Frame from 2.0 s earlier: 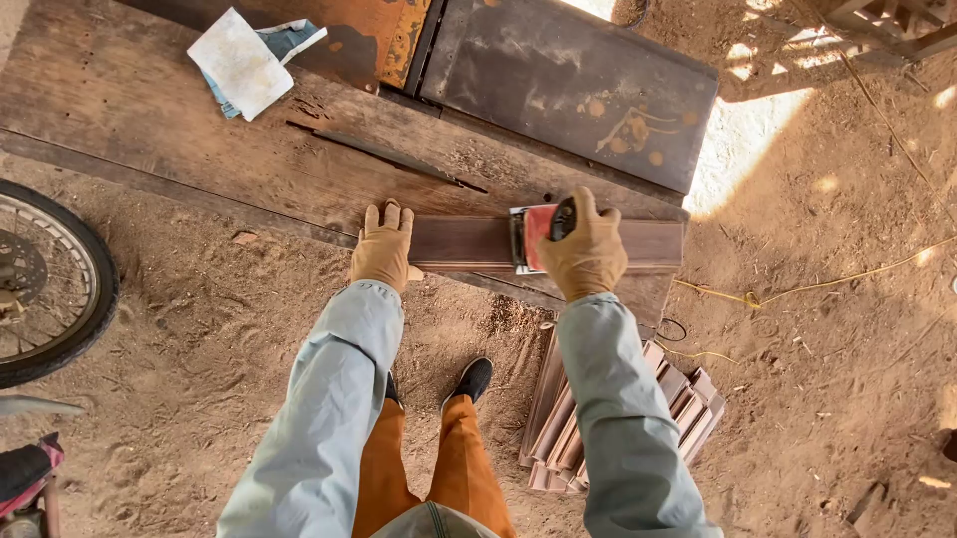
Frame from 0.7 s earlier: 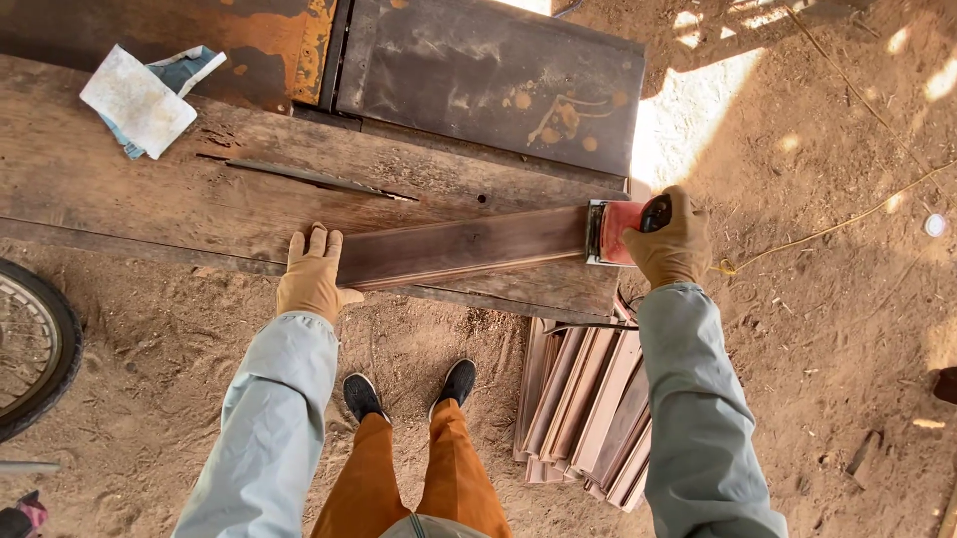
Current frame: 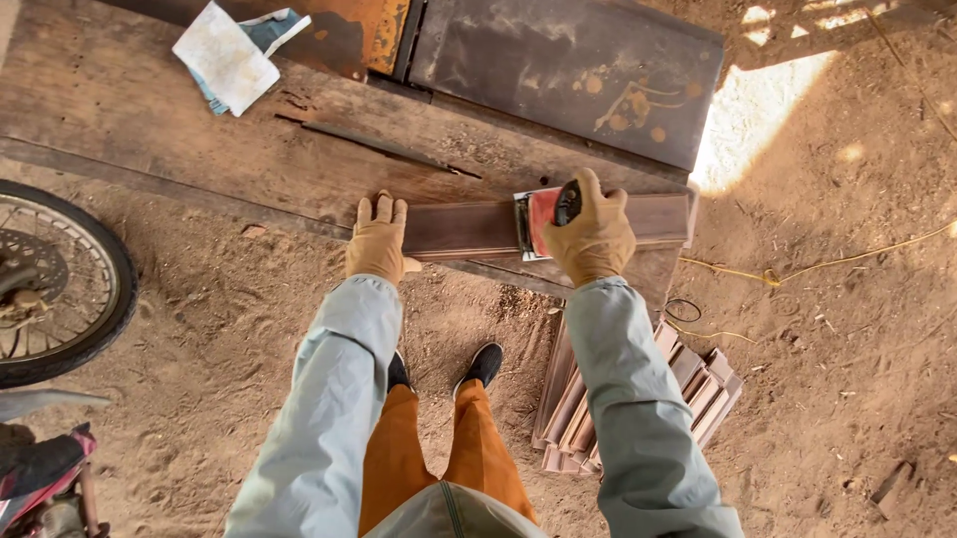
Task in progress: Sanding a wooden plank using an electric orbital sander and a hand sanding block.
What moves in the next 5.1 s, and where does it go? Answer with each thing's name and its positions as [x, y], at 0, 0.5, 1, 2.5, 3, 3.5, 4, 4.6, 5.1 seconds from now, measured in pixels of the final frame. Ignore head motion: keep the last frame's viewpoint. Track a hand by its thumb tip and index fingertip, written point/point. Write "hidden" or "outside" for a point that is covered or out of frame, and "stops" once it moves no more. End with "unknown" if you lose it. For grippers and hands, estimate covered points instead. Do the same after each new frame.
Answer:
red and black electric sander: [549, 220] [446, 212] [386, 210] [650, 214] [672, 214] [534, 212] [388, 212] [563, 207] [661, 208]
dark brown wooden plank: [531, 227] [517, 222] [517, 216] [531, 234] [527, 238] [515, 225] [517, 221] [511, 231] [517, 229]
left hand: [425, 272]/[398, 197] [368, 272]/[371, 204] [392, 276]/[352, 199] [393, 289]/[354, 218] [366, 298]/[375, 253] [391, 277]/[350, 204] [385, 277]/[357, 202] [380, 280]/[350, 214] [501, 282]/[478, 195]
right hand: [549, 217]/[575, 175] [444, 209]/[464, 169] [378, 199]/[398, 168] [664, 205]/[687, 178] [677, 218]/[704, 178] [541, 207]/[558, 161] [380, 197]/[413, 188] [574, 206]/[597, 170] [665, 211]/[696, 179]

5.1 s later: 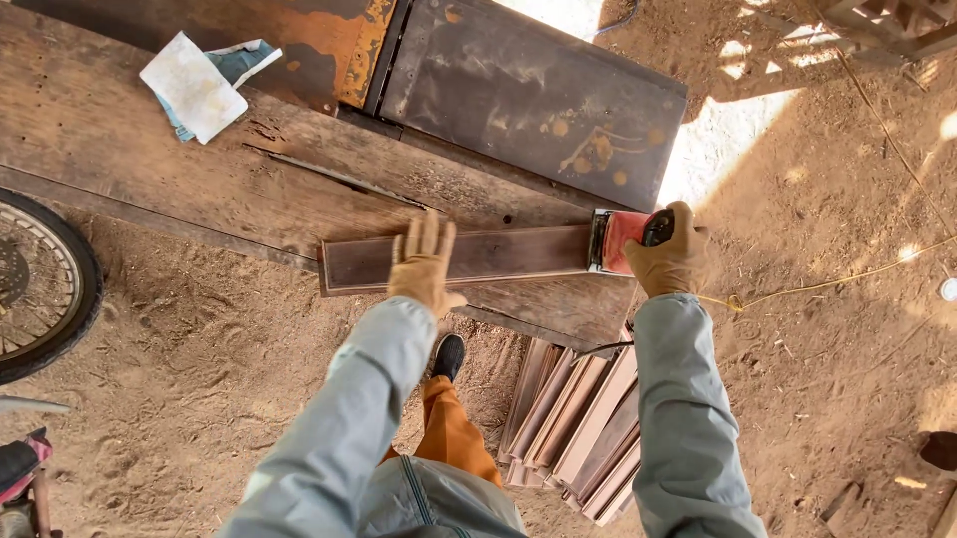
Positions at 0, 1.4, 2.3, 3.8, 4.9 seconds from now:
red and black electric sander: [628, 241] [453, 252] [588, 241] [608, 248] [443, 226]
dark brown wooden plank: [486, 254] [486, 253] [497, 254] [493, 258] [466, 242]
left hand: [468, 305]/[449, 218] [373, 297]/[352, 252] [378, 303]/[352, 258] [370, 295]/[353, 248] [363, 278]/[345, 230]
right hand: [632, 244]/[662, 214] [443, 251]/[470, 219] [593, 245]/[621, 205] [615, 248]/[648, 219] [432, 220]/[460, 200]

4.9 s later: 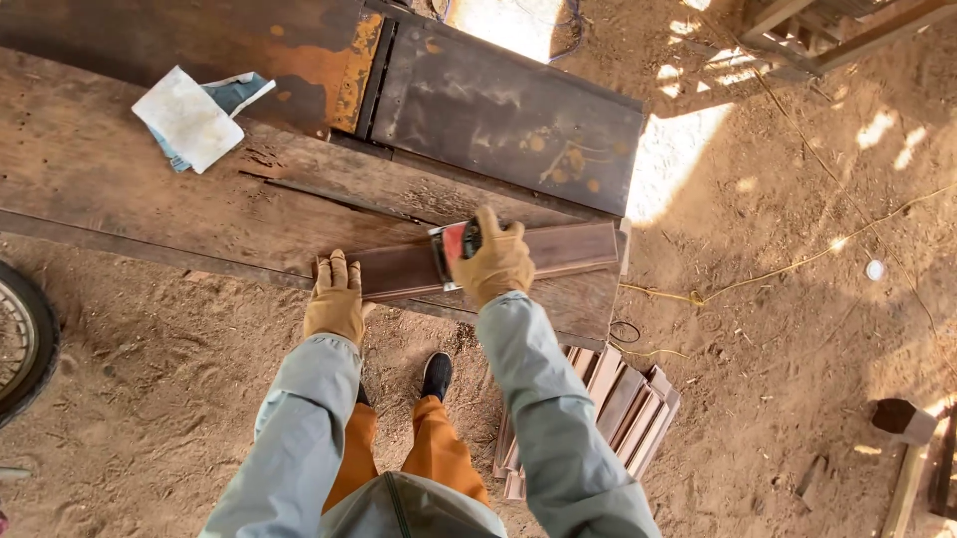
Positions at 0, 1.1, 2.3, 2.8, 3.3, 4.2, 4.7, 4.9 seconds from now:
red and black electric sander: [459, 247] [486, 248] [676, 265] [711, 366] [729, 372] [630, 319] [509, 257] [485, 244]
dark brown wooden plank: [471, 260] [460, 259] [489, 275] [489, 277] [562, 198] [472, 281] [458, 263] [451, 250]
left hand: [376, 304]/[353, 259] [370, 303]/[352, 260] [396, 316]/[365, 266] [498, 295]/[499, 227] [546, 251]/[521, 261] [386, 306]/[343, 259] [346, 303]/[317, 235] [351, 296]/[325, 228]
right hand: [449, 242]/[472, 221] [489, 250]/[510, 207] [693, 274]/[708, 238] [713, 379]/[754, 357] [733, 385]/[781, 366] [639, 332]/[673, 295] [508, 265]/[535, 220] [487, 253]/[511, 207]

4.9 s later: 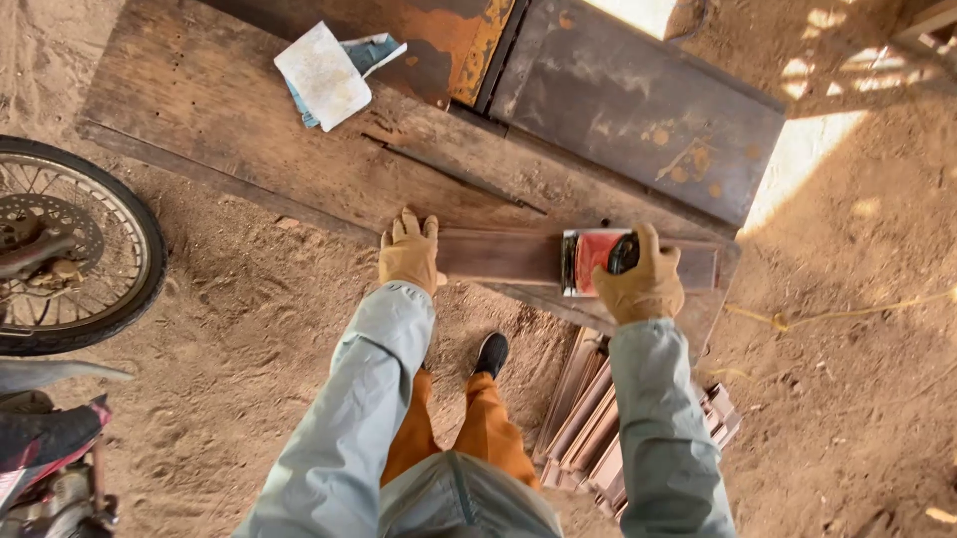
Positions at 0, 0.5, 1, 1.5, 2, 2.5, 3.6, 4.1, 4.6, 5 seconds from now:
red and black electric sander: [598, 260] [518, 255] [613, 268] [705, 266] [573, 266] [601, 279] [603, 275] [559, 264] [708, 265] [694, 270]
dark brown wooden plank: [553, 257] [573, 259] [558, 262] [568, 265] [554, 265] [532, 271] [538, 267] [556, 252] [574, 258] [570, 265]
left hand: [447, 286]/[431, 215] [440, 285]/[430, 215] [448, 288]/[429, 217] [450, 293]/[431, 220] [449, 293]/[430, 220] [435, 299]/[415, 231] [447, 290]/[433, 221] [434, 291]/[424, 224] [445, 292]/[429, 222] [448, 294]/[432, 223]
right hand: [598, 269]/[634, 226] [513, 246]/[544, 224] [621, 270]/[643, 236] [716, 270]/[745, 243] [569, 250]/[595, 239] [600, 266]/[619, 256] [606, 262]/[624, 250] [561, 280]/[570, 244] [721, 262]/[751, 236] [698, 273]/[734, 237]

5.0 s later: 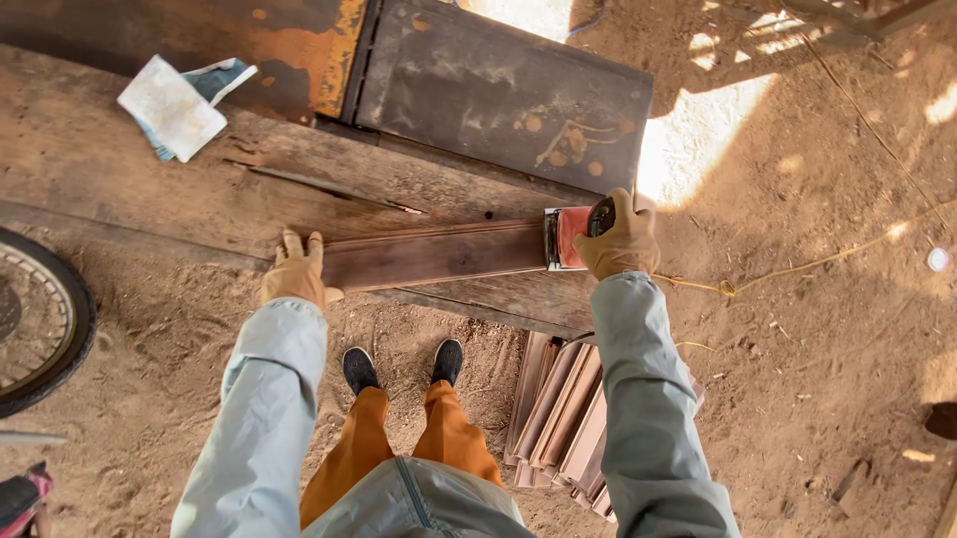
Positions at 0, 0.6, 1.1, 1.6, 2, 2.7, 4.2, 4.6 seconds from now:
red and black electric sander: [576, 235] [408, 252] [313, 260] [290, 252] [452, 237] [573, 245] [795, 91] [449, 70]
dark brown wooden plank: [467, 251] [459, 250] [478, 244] [486, 239] [462, 249] [473, 263] [479, 268] [485, 272]
left hand: [340, 298]/[313, 229] [332, 299]/[303, 230] [275, 303]/[274, 244] [295, 286]/[303, 241] [326, 302]/[299, 234] [324, 310]/[298, 251] [324, 313]/[301, 257] [270, 222]/[213, 211]
right hand: [581, 238]/[607, 196] [411, 246]/[436, 206] [325, 257]/[352, 213] [315, 261]/[333, 210] [467, 244]/[492, 198] [577, 252]/[607, 214] [759, 124]/[789, 88] [487, 87]/[468, 35]

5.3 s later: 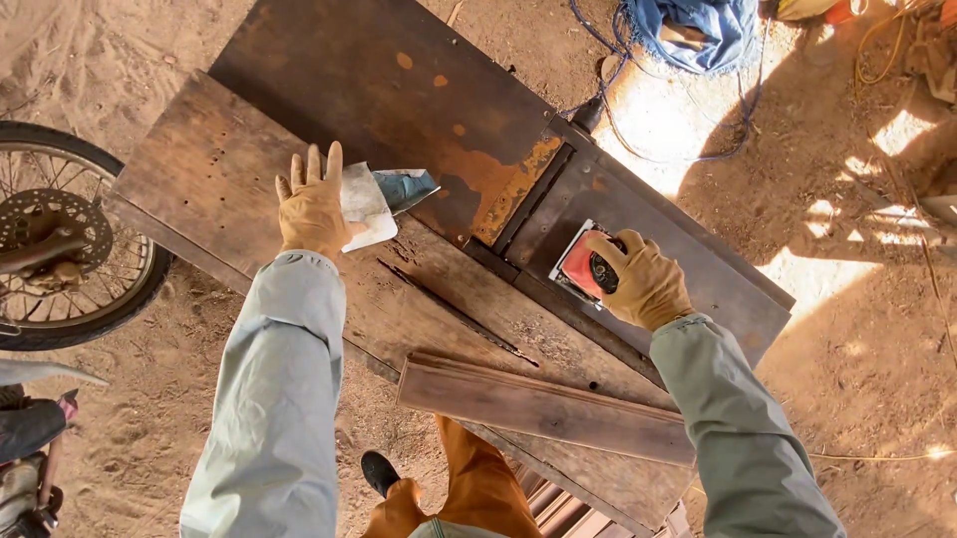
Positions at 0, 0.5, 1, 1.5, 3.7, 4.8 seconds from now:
red and black electric sander: [589, 265] [589, 265] [601, 285] [632, 332] stops
white folded sandpaper sheet: [363, 206] [300, 184] [337, 312] [429, 416] [521, 451] [668, 478]
left hand: [368, 229]/[332, 139] [302, 203]/[290, 199] [325, 311]/[330, 299] [396, 433]/[410, 427] [456, 449]/[484, 393] [462, 452]/[488, 393]
right hand: [605, 286]/[589, 240] [605, 284]/[590, 240] [629, 313]/[613, 259] [518, 420]/[527, 412] [515, 461]/[516, 425] [637, 462]/[645, 450]

